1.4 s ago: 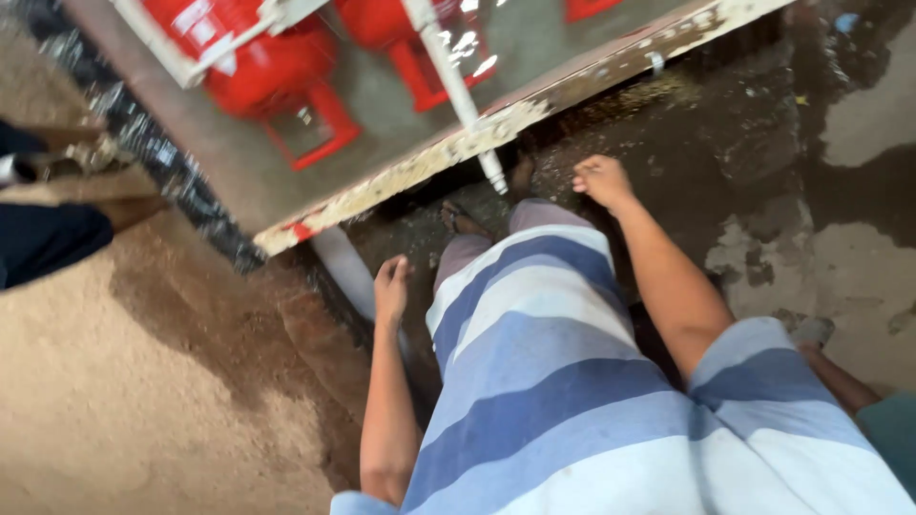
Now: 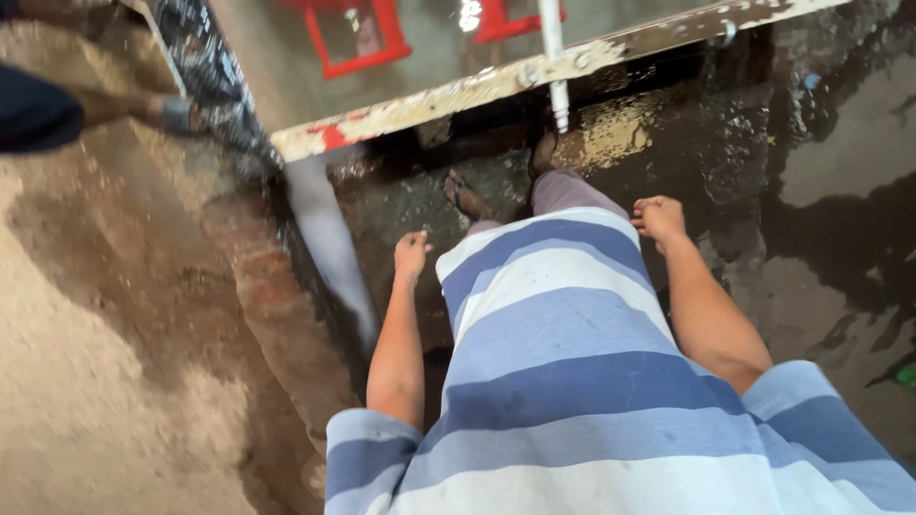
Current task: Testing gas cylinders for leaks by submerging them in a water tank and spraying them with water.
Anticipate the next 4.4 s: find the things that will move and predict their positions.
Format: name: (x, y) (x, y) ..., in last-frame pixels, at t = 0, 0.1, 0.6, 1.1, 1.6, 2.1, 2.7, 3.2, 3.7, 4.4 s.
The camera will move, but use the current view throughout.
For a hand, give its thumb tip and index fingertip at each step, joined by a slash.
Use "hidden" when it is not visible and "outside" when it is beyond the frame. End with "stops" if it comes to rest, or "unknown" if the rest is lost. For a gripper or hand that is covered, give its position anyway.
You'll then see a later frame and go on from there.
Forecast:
white metal cage frame with handle: (551, 21) (551, 21) (551, 21) (551, 21) (551, 21) (551, 21) (551, 21) (551, 21) (551, 21) outside
left hand: (423, 232)/(424, 236) (423, 234)/(423, 237) (449, 211)/(448, 217) (460, 199)/(455, 206) (487, 167)/(485, 182) (516, 156)/(511, 167) (524, 126)/(515, 132) (468, 174)/(462, 181) (362, 229)/(360, 237) (414, 236)/(413, 243)
right hand: (639, 202)/(635, 205) (641, 203)/(637, 205) (618, 169)/(616, 169) outside outside outside (576, 142)/(576, 154) (560, 126)/(556, 133) (560, 164)/(569, 157) (507, 129)/(530, 99)

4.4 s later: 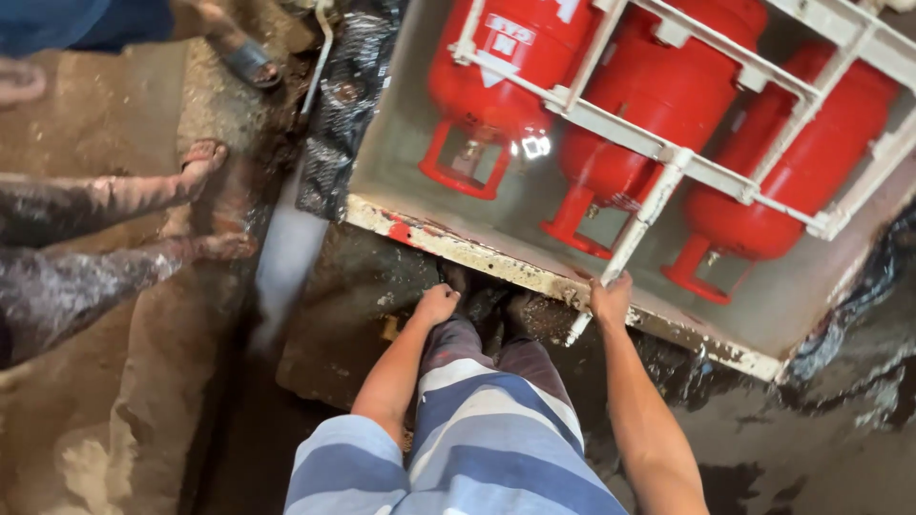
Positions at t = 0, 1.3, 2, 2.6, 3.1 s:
white metal cage frame with handle: (678, 159) (666, 122) (638, 159) (680, 218) (701, 193)
left hand: (457, 293)/(451, 293) (561, 314)/(551, 319) (580, 308)/(571, 307) (608, 279)/(589, 289) (575, 356)/(560, 339)
right hand: (594, 278)/(627, 270) (587, 238)/(584, 238) (589, 221)/(596, 215) (635, 246)/(640, 257) (631, 252)/(634, 257)

